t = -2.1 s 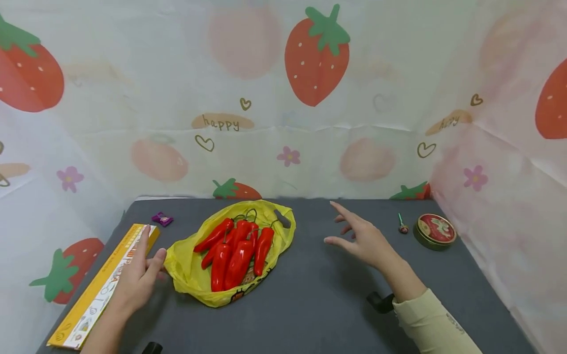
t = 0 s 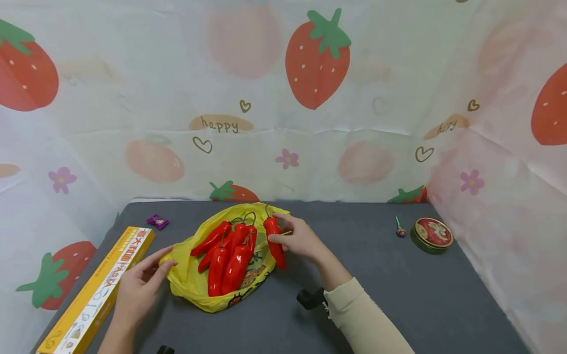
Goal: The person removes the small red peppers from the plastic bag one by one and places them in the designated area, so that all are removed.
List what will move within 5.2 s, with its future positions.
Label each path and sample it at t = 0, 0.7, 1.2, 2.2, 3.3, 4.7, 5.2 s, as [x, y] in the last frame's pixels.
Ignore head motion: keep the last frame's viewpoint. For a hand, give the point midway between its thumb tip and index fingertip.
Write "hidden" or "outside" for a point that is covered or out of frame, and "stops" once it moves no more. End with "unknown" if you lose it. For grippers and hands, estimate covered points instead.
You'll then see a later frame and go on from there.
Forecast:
small red pepper: [275, 242] [320, 241] [357, 248] [394, 267] stops
right hand: [267, 221] [305, 220] [335, 226] [376, 246] [381, 239] [317, 235] [291, 240]

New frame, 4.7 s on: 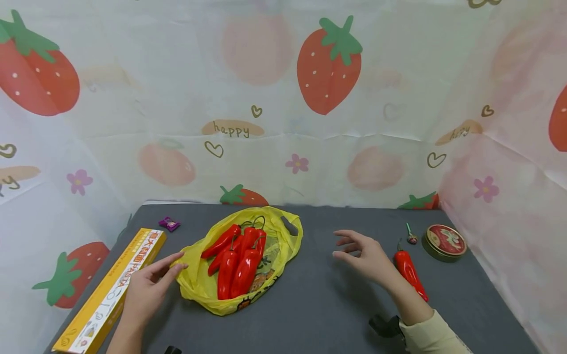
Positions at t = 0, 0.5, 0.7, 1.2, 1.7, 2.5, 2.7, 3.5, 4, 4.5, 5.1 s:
small red pepper: [245, 271] [245, 271] [245, 271] [245, 271] [245, 271] [246, 274] [247, 271] [287, 261] [323, 259] [338, 264] [368, 267]
right hand: [327, 239] [300, 244] [291, 244] [267, 246] [251, 251] [245, 256] [248, 252] [281, 234] [307, 238] [330, 239] [352, 244]

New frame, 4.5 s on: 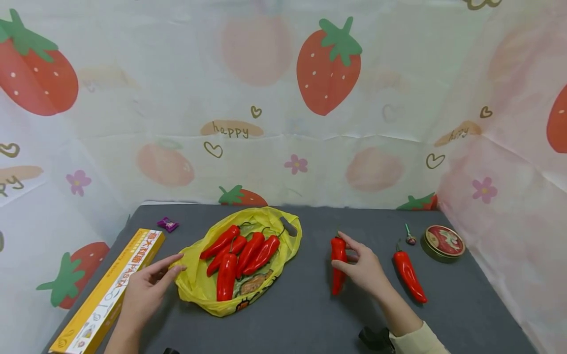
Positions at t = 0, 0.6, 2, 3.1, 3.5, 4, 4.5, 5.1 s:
small red pepper: [338, 265] [367, 267] [388, 275] [393, 282] [392, 287] stops
right hand: [329, 240] [351, 245] [371, 256] [371, 254] [348, 243] [314, 240] [286, 232] [269, 233]

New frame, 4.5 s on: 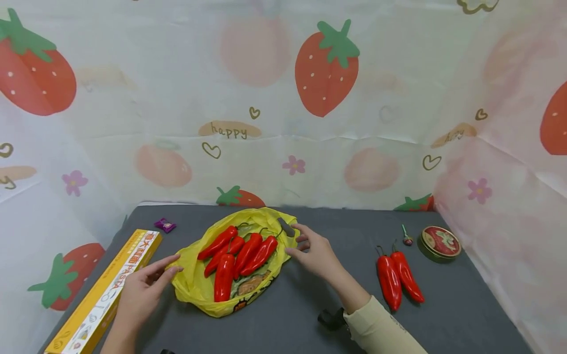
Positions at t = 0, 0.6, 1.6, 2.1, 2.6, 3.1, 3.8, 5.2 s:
small red pepper: [260, 257] [259, 257] [269, 259] [293, 261] [322, 263] [350, 269] [368, 281] [373, 282]
right hand: [284, 233] [267, 234] [264, 233] [282, 236] [310, 238] [335, 245] [352, 256] [338, 239]

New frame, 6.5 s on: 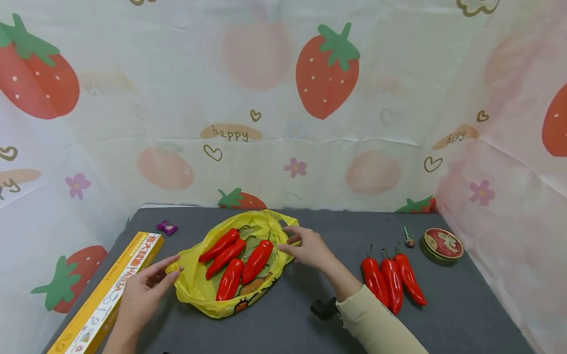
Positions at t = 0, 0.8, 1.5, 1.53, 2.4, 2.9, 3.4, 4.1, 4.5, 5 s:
small red pepper: [257, 261] [256, 261] [266, 265] [267, 265] [291, 262] [317, 267] [345, 270] [358, 281] stops
right hand: [277, 234] [256, 241] [262, 246] [263, 245] [281, 237] [303, 242] [331, 245] [342, 257] [343, 259] [331, 250]

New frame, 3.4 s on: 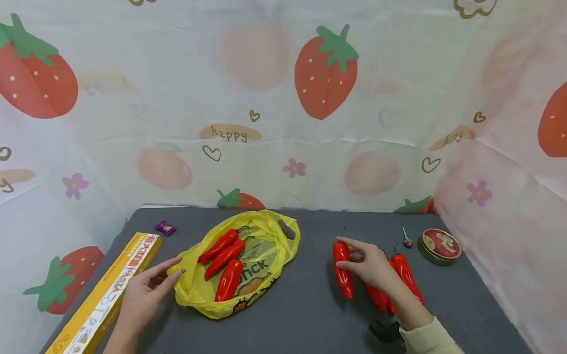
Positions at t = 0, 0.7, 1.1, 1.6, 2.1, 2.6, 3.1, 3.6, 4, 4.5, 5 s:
small red pepper: [344, 269] [357, 280] [358, 283] [354, 280] stops
right hand: [330, 246] [341, 257] [342, 259] [330, 250] [305, 241] [283, 234] [255, 235] [235, 254] [231, 262] [228, 266] [236, 259]

